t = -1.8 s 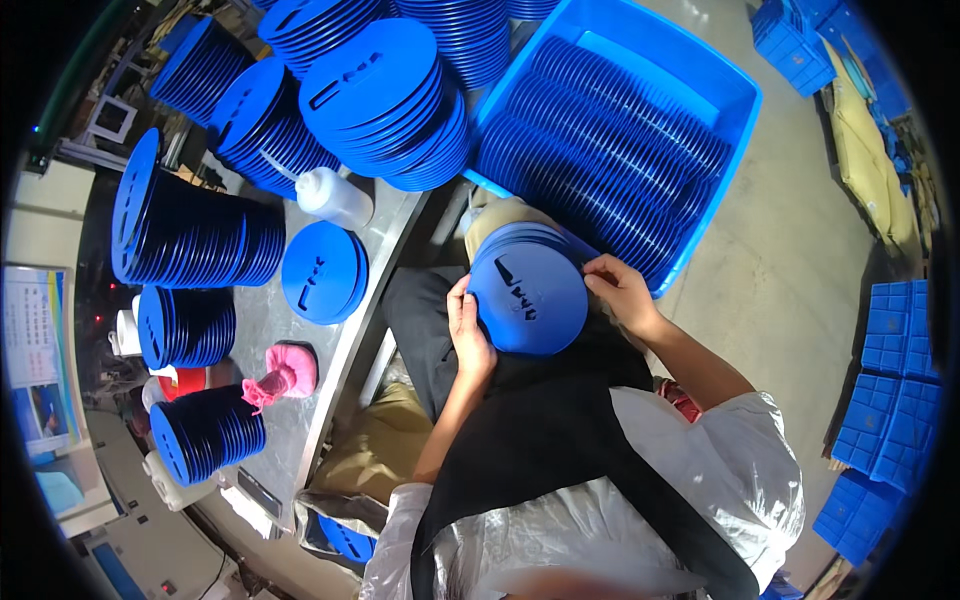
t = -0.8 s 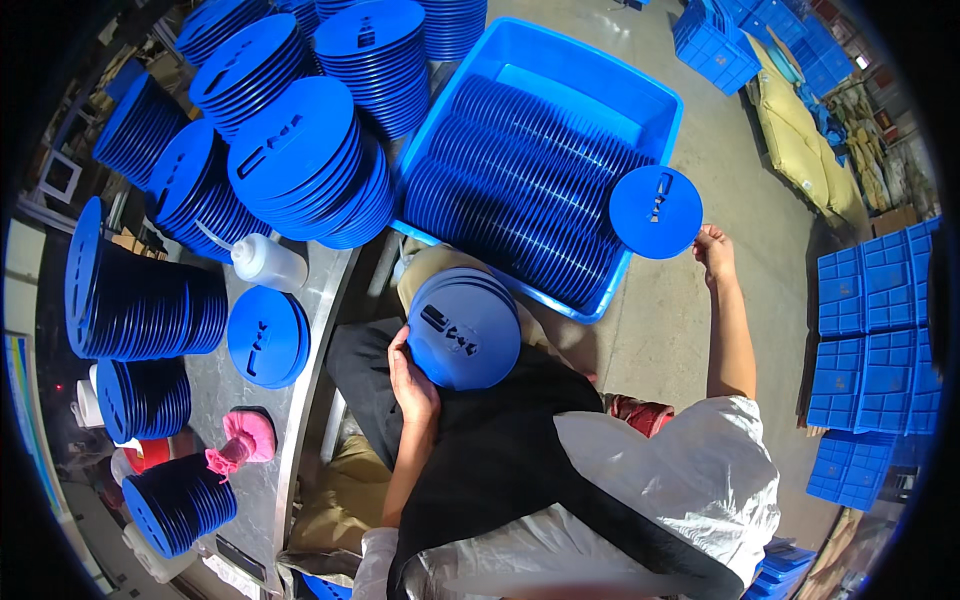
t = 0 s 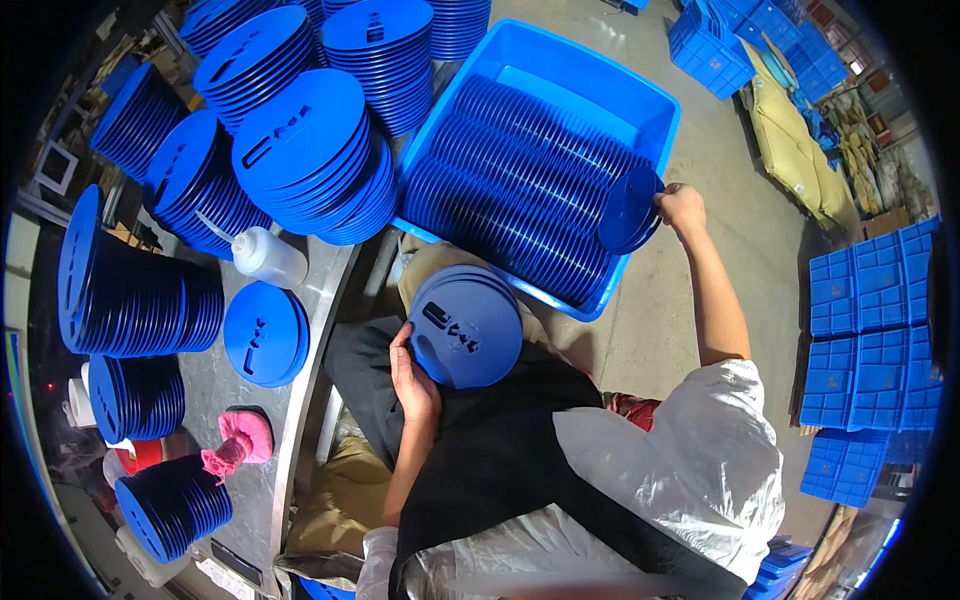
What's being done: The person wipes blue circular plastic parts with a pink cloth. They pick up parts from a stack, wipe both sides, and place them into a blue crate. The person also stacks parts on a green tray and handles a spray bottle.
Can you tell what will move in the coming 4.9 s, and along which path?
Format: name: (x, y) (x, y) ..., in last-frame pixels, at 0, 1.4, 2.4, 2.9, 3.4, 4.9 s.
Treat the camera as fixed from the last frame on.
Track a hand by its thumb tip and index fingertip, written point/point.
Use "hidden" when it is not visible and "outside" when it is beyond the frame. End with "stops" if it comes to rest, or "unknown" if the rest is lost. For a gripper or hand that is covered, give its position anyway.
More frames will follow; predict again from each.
short stack of blue discs: (465, 327) (461, 326) (463, 331) (470, 332) (471, 337) (504, 62)
blue plastic disc: (465, 333) (460, 332) (600, 203) (511, 301) hidden hidden
left hand: (397, 347)/(410, 325) (398, 348)/(396, 323) (400, 343)/(410, 321) (399, 332)/(417, 313) (418, 340)/(422, 318) (384, 362)/(380, 354)
right hand: (659, 198)/(660, 206) (514, 317)/(507, 316) (662, 212)/(642, 198) (543, 308)/(532, 295) (517, 337)/(511, 324) (520, 34)/(528, 44)

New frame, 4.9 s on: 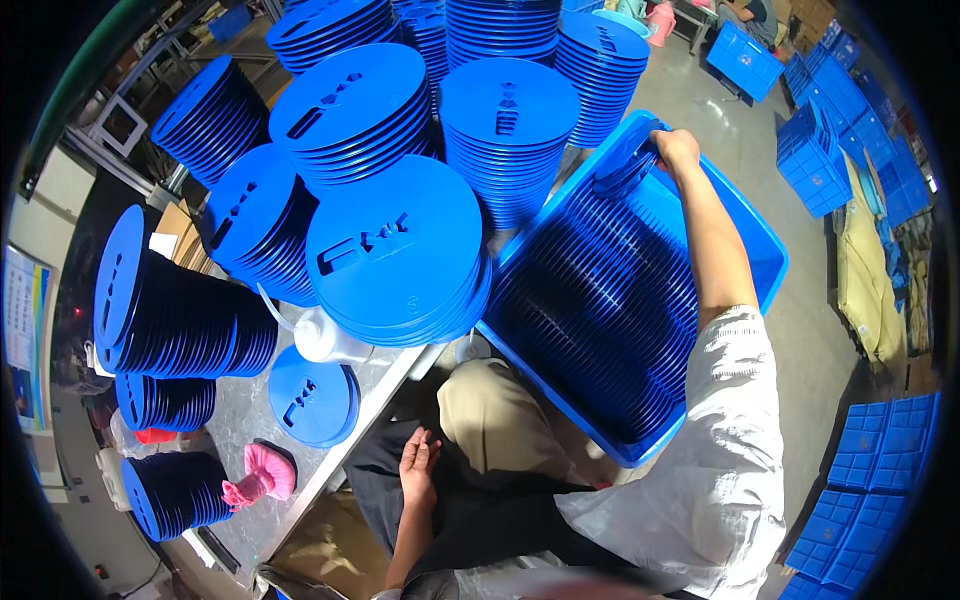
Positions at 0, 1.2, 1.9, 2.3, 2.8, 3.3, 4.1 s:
left hand: (423, 442)/(420, 429) (428, 443)/(426, 430) (432, 486)/(429, 465) (420, 514)/(411, 483) unknown
right hand: (655, 136)/(659, 148) (648, 126)/(649, 148) (515, 455)/(492, 448) (491, 455)/(478, 440) unknown

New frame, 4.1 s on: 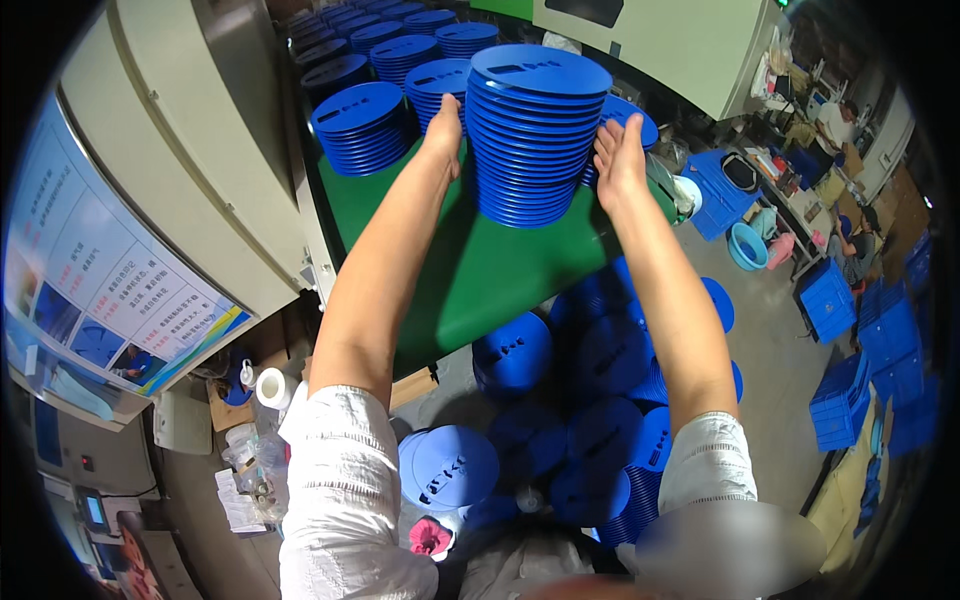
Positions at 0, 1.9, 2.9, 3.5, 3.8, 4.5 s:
stack of blue discs: (537, 102) (514, 542) (505, 529) (480, 527) stops
stack of blue discs: (627, 126) (627, 126) (627, 126) (627, 126) (627, 126) (603, 154)
left hand: (449, 93)/(460, 101) (464, 547)/(465, 524) (435, 518)/(450, 505) (414, 547)/(425, 537) (464, 345)/(471, 315) (558, 125)/(562, 121)
right hand: (636, 117)/(604, 126) (514, 540)/(509, 525) (521, 525)/(520, 519) (596, 486)/(576, 481) (679, 169)/(656, 171) (658, 142)/(635, 133)

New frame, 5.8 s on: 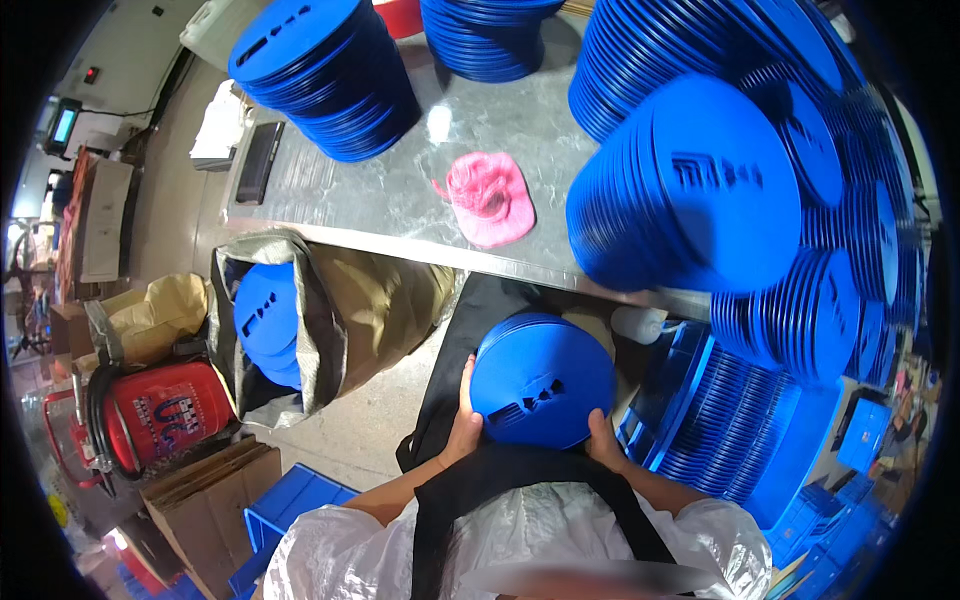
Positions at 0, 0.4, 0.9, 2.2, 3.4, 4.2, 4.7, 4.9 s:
pink cloth pad: (487, 196) (487, 196) (487, 196) (428, 249) (429, 246) (427, 298) (508, 409) (618, 455)
white squeeze bottle: (730, 247) (730, 247) (711, 221) (565, 354) (561, 376) (708, 273) (713, 297) (713, 297)
stack of blue discs: (542, 382) (545, 431) (521, 466) stops
blue plastic disc: (542, 387) (544, 424) (528, 441) stops
left hand: (475, 416)/(463, 361) (462, 425)/(466, 376) (486, 219)/(416, 182) (374, 246)/(423, 218) (389, 257)/(433, 227) (372, 292)/(413, 260) (524, 443)/(476, 369) (577, 488)/(590, 495)
right hand: (589, 416)/(586, 389) (605, 440)/(604, 403) (685, 230)/(726, 234) (565, 375)/(589, 301) (572, 398)/(590, 328) (683, 276)/(725, 270) (647, 458)/(726, 435) (551, 463)/(608, 461)

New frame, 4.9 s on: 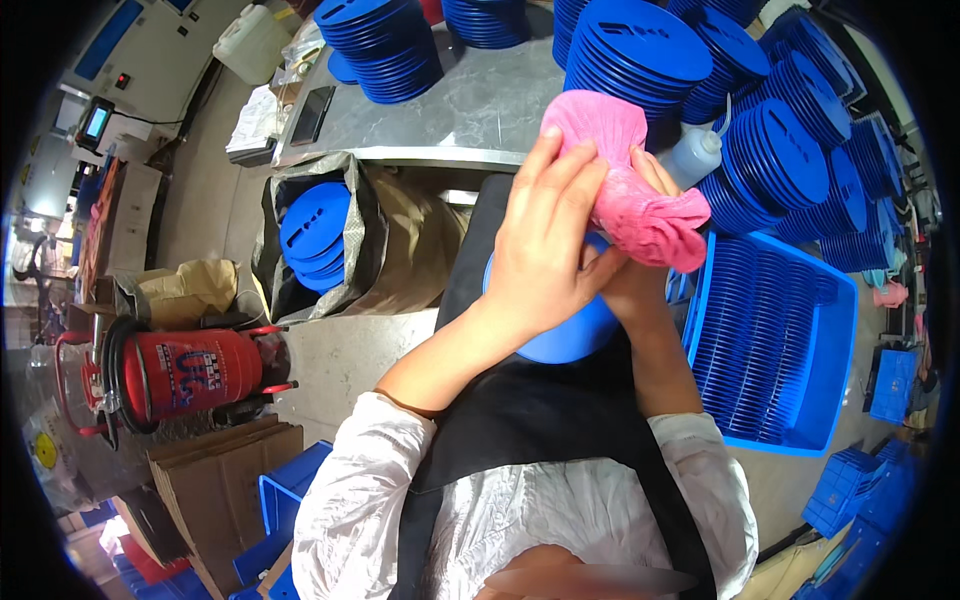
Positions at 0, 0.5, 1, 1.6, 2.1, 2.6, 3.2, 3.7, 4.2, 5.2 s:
pink cloth pad: (622, 177) (665, 273) (638, 282) (606, 246) (531, 288) (476, 289) (638, 224) (415, 230) (540, 273) (630, 235)
blue plastic disc: (558, 307) (549, 286) (559, 270) (531, 244) (537, 231) (531, 232) (533, 229) (444, 301) (435, 312) (419, 304)
left hand: (604, 239)/(603, 167) (489, 324)/(475, 294) (511, 320)/(491, 266) (482, 283)/(471, 233) (497, 279)/(470, 238) (465, 278)/(472, 245) (498, 260)/(473, 223) (485, 265)/(478, 237) (504, 272)/(476, 226) (492, 264)/(469, 224)
right hand: (576, 223)/(614, 173) (658, 264)/(657, 235) (682, 277)/(642, 245) (653, 242)/(622, 219) (550, 293)/(552, 262) (495, 320)/(479, 269) (647, 230)/(629, 204) (425, 276)/(418, 228) (545, 291)/(555, 263) (646, 244)/(618, 215)

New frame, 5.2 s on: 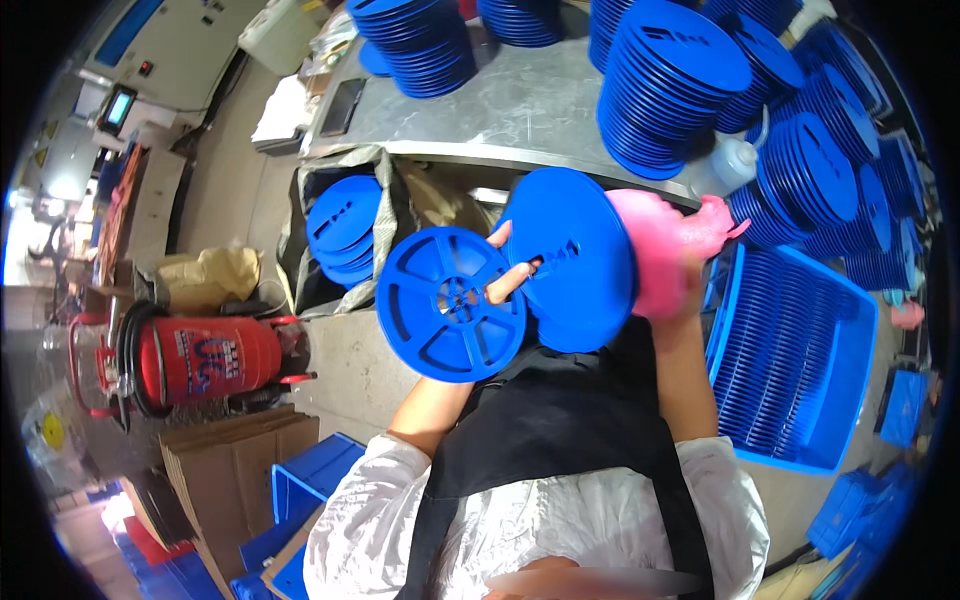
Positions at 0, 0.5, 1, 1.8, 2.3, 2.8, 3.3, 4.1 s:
pink cloth pad: (667, 244) (521, 238) (569, 308) (650, 268) (575, 295) (605, 282) (583, 307) (663, 249)
blue plastic disc: (566, 252) (457, 301) (469, 301) (477, 310) hidden hidden hidden hidden
blue plastic disc: hidden (585, 247) (585, 247) (578, 252) (487, 287) (478, 309) (481, 300) (492, 299)
left hand: (528, 265)/(505, 223) (523, 269)/(496, 228) (526, 277)/(504, 236) (541, 276)/(524, 233) (524, 282)/(501, 240) (524, 283)/(499, 245) (551, 275)/(546, 247) (540, 289)/(539, 260)
right hand: (683, 254)/(656, 223) (514, 268)/(506, 226) (577, 313)/(587, 281) (637, 276)/(645, 264) (571, 309)/(581, 271) (610, 292)/(603, 257) (599, 319)/(595, 303) (658, 253)/(663, 238)

